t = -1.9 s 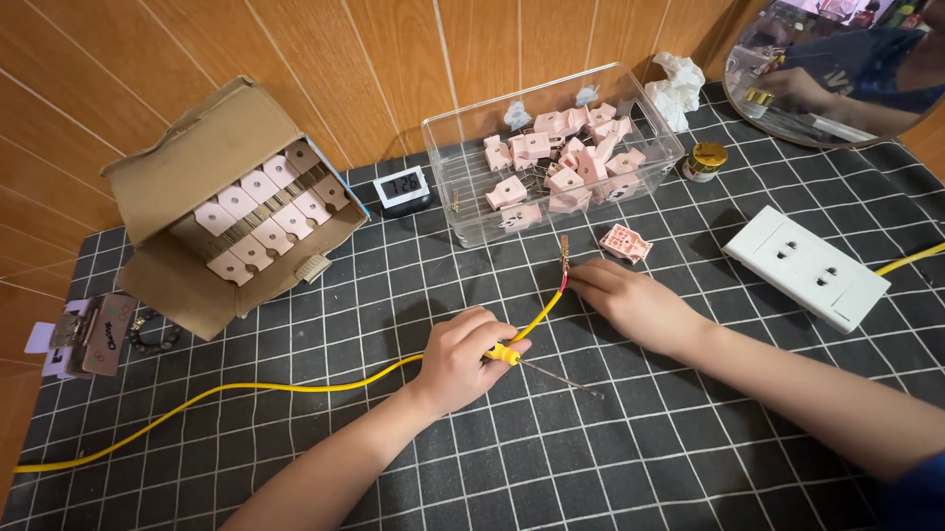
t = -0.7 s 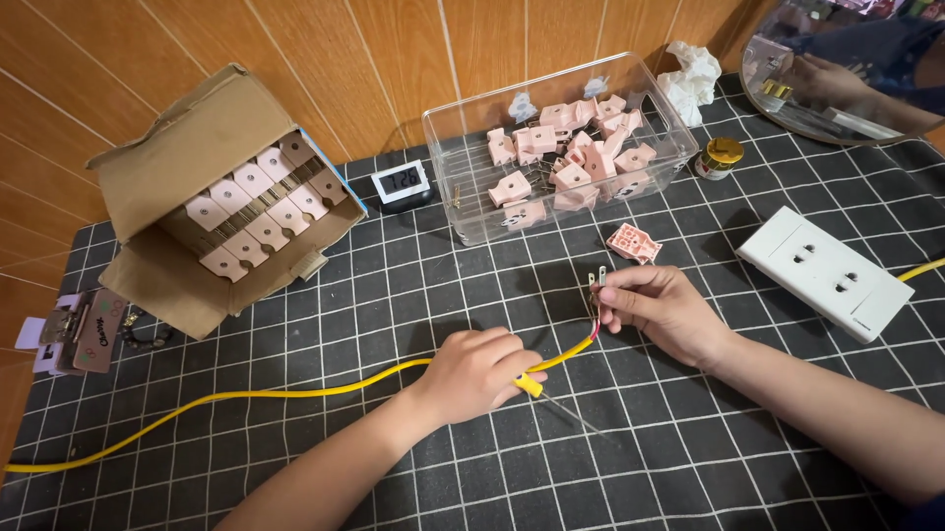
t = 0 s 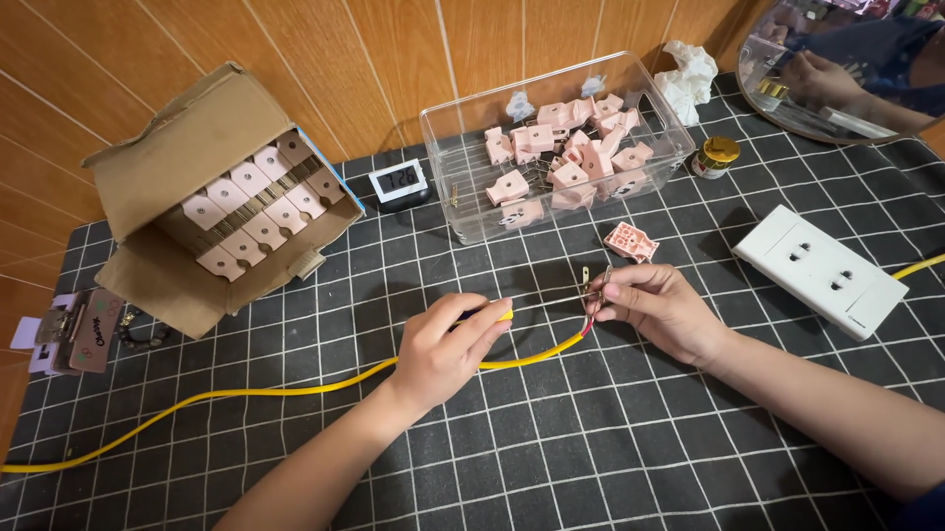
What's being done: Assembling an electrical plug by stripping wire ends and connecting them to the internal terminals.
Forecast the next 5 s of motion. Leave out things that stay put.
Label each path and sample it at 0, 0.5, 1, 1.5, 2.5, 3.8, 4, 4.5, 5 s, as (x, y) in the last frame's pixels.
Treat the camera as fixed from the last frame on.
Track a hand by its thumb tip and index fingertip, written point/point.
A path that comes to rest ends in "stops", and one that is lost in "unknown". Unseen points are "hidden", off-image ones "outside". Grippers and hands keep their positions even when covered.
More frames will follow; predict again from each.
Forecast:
yellow-handled screwdriver: (508, 313) (510, 316) (511, 310) (509, 314) (531, 373) (530, 370) (530, 372) (531, 376) (534, 380)
brass plug prong: (602, 283) (601, 286) (602, 288) (601, 288) (601, 285) (592, 280) (590, 268) (552, 272) (552, 272)
left hand: (501, 320)/(509, 304) (501, 324)/(512, 309) (504, 318)/(513, 292) (500, 311)/(513, 302) (522, 369)/(531, 352) (529, 360)/(531, 349) (526, 363)/(530, 349) (527, 368)/(531, 353) (524, 371)/(533, 355)
right hand: (605, 290)/(593, 284) (605, 291)/(594, 288) (603, 292)/(598, 291) (598, 295)/(593, 291) (611, 278)/(605, 281) (600, 283)/(600, 277) (599, 283)/(593, 263) (602, 277)/(583, 268) (603, 282)/(587, 273)

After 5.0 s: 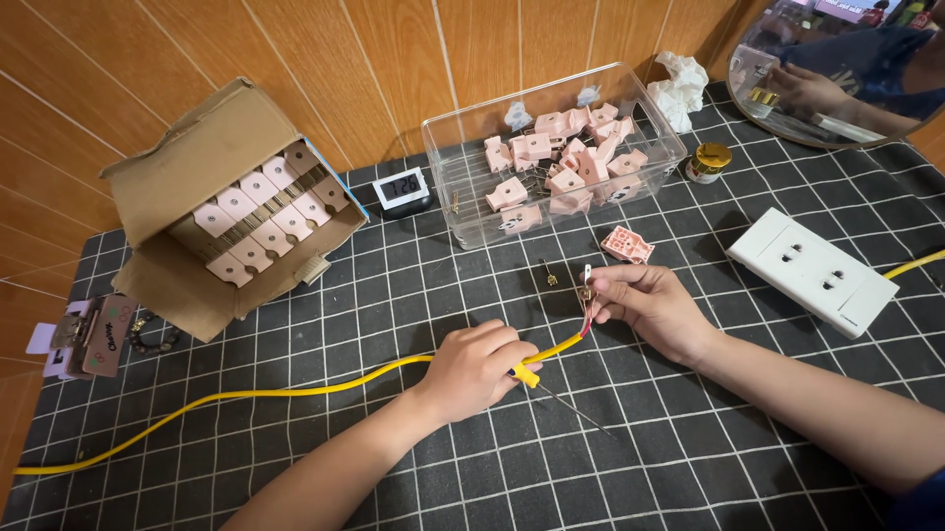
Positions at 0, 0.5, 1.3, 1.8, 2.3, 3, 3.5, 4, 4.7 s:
yellow-handled screwdriver: (533, 381) (533, 382) (533, 381) (533, 382) (515, 310) (508, 309) (506, 316) (508, 309) (503, 302)
left hand: (524, 372)/(532, 356) (522, 376)/(533, 358) (522, 375)/(534, 358) (521, 375)/(535, 357) (510, 325)/(514, 303) (498, 318)/(506, 304) (498, 313)/(507, 308) (500, 316)/(512, 291) (500, 308)/(501, 299)

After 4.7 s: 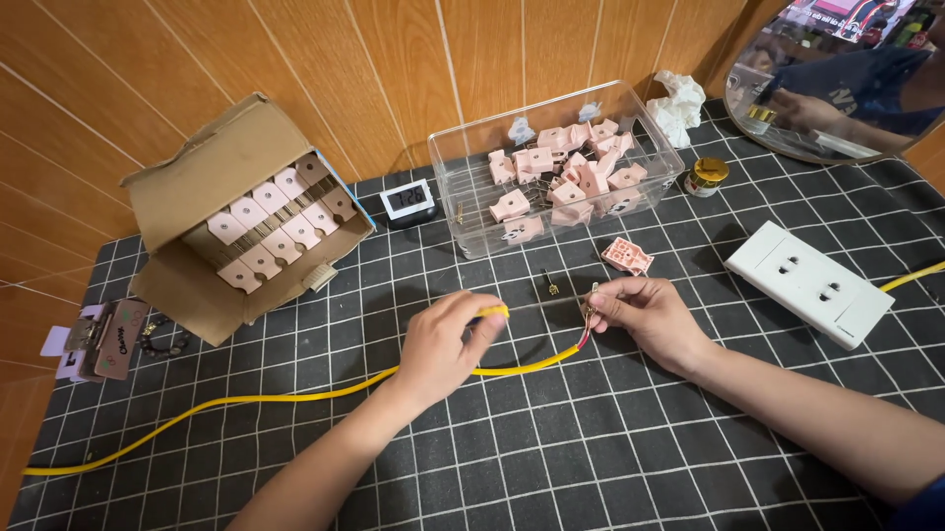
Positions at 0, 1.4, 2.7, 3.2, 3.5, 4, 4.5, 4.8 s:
yellow electrical cable: (326, 395) (306, 385) (281, 361) stops
yellow-handled screwdriver: (505, 310) (513, 333) (546, 405) (534, 370) (533, 371) (534, 370) (511, 356) (523, 365)
brass plug prong: (592, 296) (594, 301) (567, 395) (562, 374) (561, 374) (562, 373) (545, 348) (554, 357)
pink plug housing half: (628, 255) (628, 255) (628, 255) (624, 256) (624, 257) (624, 257) (591, 320) (578, 359)
left hand: (502, 316)/(503, 307) (503, 339)/(506, 323) (541, 385)/(556, 386) (538, 369)/(546, 363) (537, 369)/(547, 364) (536, 371)/(546, 363) (522, 351)/(530, 349) (531, 360)/(539, 357)
right hand: (590, 297)/(583, 299) (600, 288)/(591, 293) (577, 396)/(563, 398) (620, 273)/(635, 239) (622, 274)/(633, 244) (621, 271)/(633, 244) (588, 347)/(577, 325) (567, 384)/(561, 377)

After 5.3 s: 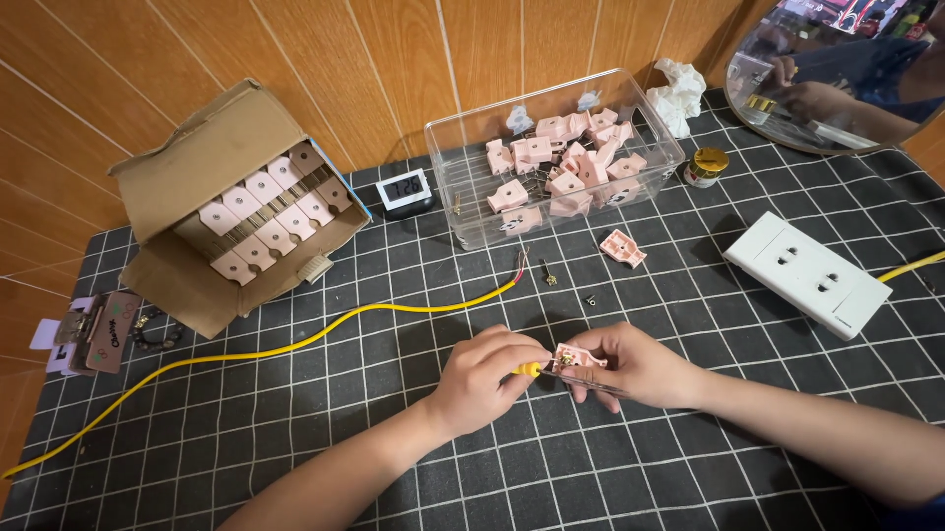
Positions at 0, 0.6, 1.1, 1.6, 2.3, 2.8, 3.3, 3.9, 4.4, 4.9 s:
yellow-handled screwdriver: (533, 369) (536, 363) (515, 336) (518, 313) (519, 326) (516, 323) (516, 322) (524, 332) (517, 326) (526, 324)
brass plug prong: (563, 358) (561, 355) (565, 317) (590, 276) (585, 282) stops
pink plug housing half: (577, 361) (578, 365) (585, 330) (605, 288) (601, 293) stops
left hand: (541, 363)/(550, 358) (536, 358)/(548, 353) (529, 342)/(523, 308) (514, 326)/(518, 305) (515, 335)/(520, 320) (515, 324)/(518, 316) (514, 322)/(515, 317) (524, 338)/(523, 328) (516, 330)/(519, 321) (518, 340)/(530, 330)
right hand: (558, 374)/(559, 385) (559, 369)/(556, 379) (575, 334)/(567, 343) (593, 290)/(587, 286) (591, 301)/(584, 284) stops

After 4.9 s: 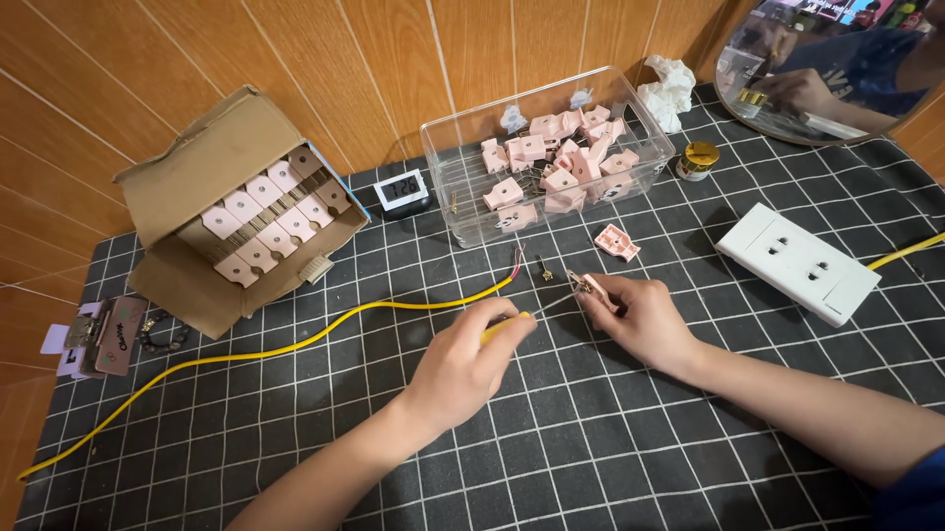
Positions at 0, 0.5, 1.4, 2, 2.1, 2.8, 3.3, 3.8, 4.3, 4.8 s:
yellow-handled screwdriver: (523, 317) (518, 320) (527, 323) (524, 319) (526, 320) (532, 322) (529, 322) (497, 283) (490, 285) (531, 327)
brass plug prong: (545, 271) (545, 271) (545, 271) (545, 271) (545, 271) (545, 271) (545, 271) (545, 271) (546, 264) (546, 320)
brass plug prong: (576, 280) (580, 276) (578, 280) (579, 277) (578, 276) (583, 278) (590, 274) (566, 243) (571, 239) (573, 286)
pink plug housing half: (595, 291) (598, 286) (596, 290) (596, 289) (595, 288) (601, 290) (610, 286) (569, 263) (572, 257) (582, 306)
left hand: (516, 333)/(527, 323) (518, 331)/(520, 312) (524, 333)/(532, 316) (523, 329)/(529, 308) (530, 332)/(539, 322) (535, 338)/(542, 328) (512, 336)/(532, 324) (485, 286)/(500, 272) (506, 288)/(513, 283) (531, 330)/(544, 309)
right hand: (585, 298)/(582, 278) (587, 296)/(581, 278) (586, 298)/(582, 280) (586, 296)/(583, 281) (584, 296)/(582, 279) (590, 296)/(588, 280) (600, 293)/(598, 279) (562, 248)/(543, 266) (569, 241)/(549, 253) (580, 288)/(561, 309)

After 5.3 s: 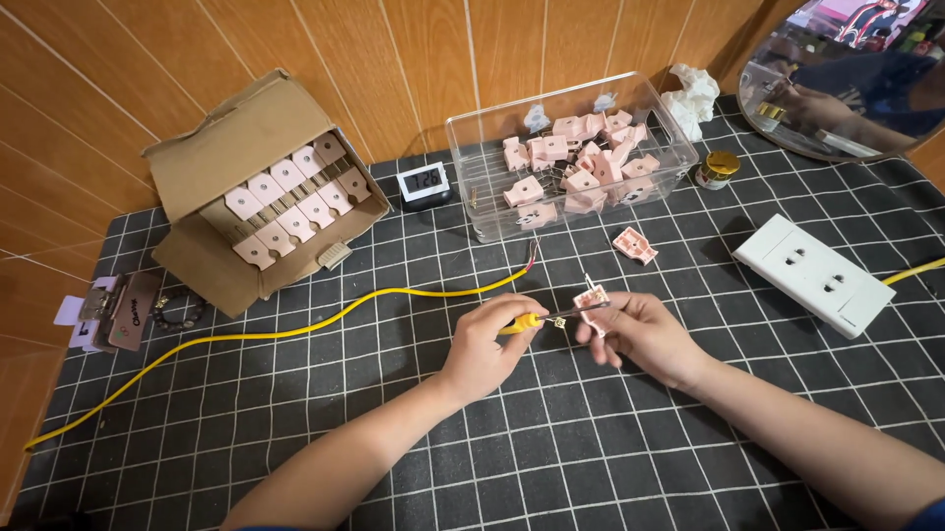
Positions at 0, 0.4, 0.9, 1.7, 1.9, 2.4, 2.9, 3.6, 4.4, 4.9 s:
yellow-handled screwdriver: (533, 320) (540, 335) (546, 335) (530, 318) (529, 319) (537, 319) (535, 326) (545, 322) (557, 314) (527, 302)
brass plug prong: (555, 320) (562, 333) (561, 340) (585, 293) (584, 293) (583, 295) (581, 297) (582, 295) (594, 279) (615, 245)
brass plug prong: (592, 286) (569, 320) (569, 325) (593, 287) (592, 287) (593, 289) (589, 289) (590, 289) (603, 274) (624, 238)
pink plug housing half: (594, 307) (578, 338) (580, 341) (599, 301) (599, 302) (598, 303) (596, 305) (597, 304) (609, 290) (630, 248)
left hand: (540, 322)/(547, 311) (542, 332)/(555, 330) (546, 335)/(557, 327) (532, 326)/(530, 313) (529, 326)/(526, 316) (523, 332)/(534, 325) (537, 343)/(527, 326) (518, 339)/(536, 321) (530, 333)/(549, 319) (525, 311)/(524, 300)
right hand: (591, 308)/(576, 317) (576, 328)/(569, 355) (572, 343)/(574, 363) (598, 300)/(583, 313) (598, 302)/(583, 315) (593, 303)/(587, 328) (591, 307)/(595, 339) (592, 305)/(596, 339) (603, 293)/(600, 311) (627, 260)/(640, 260)

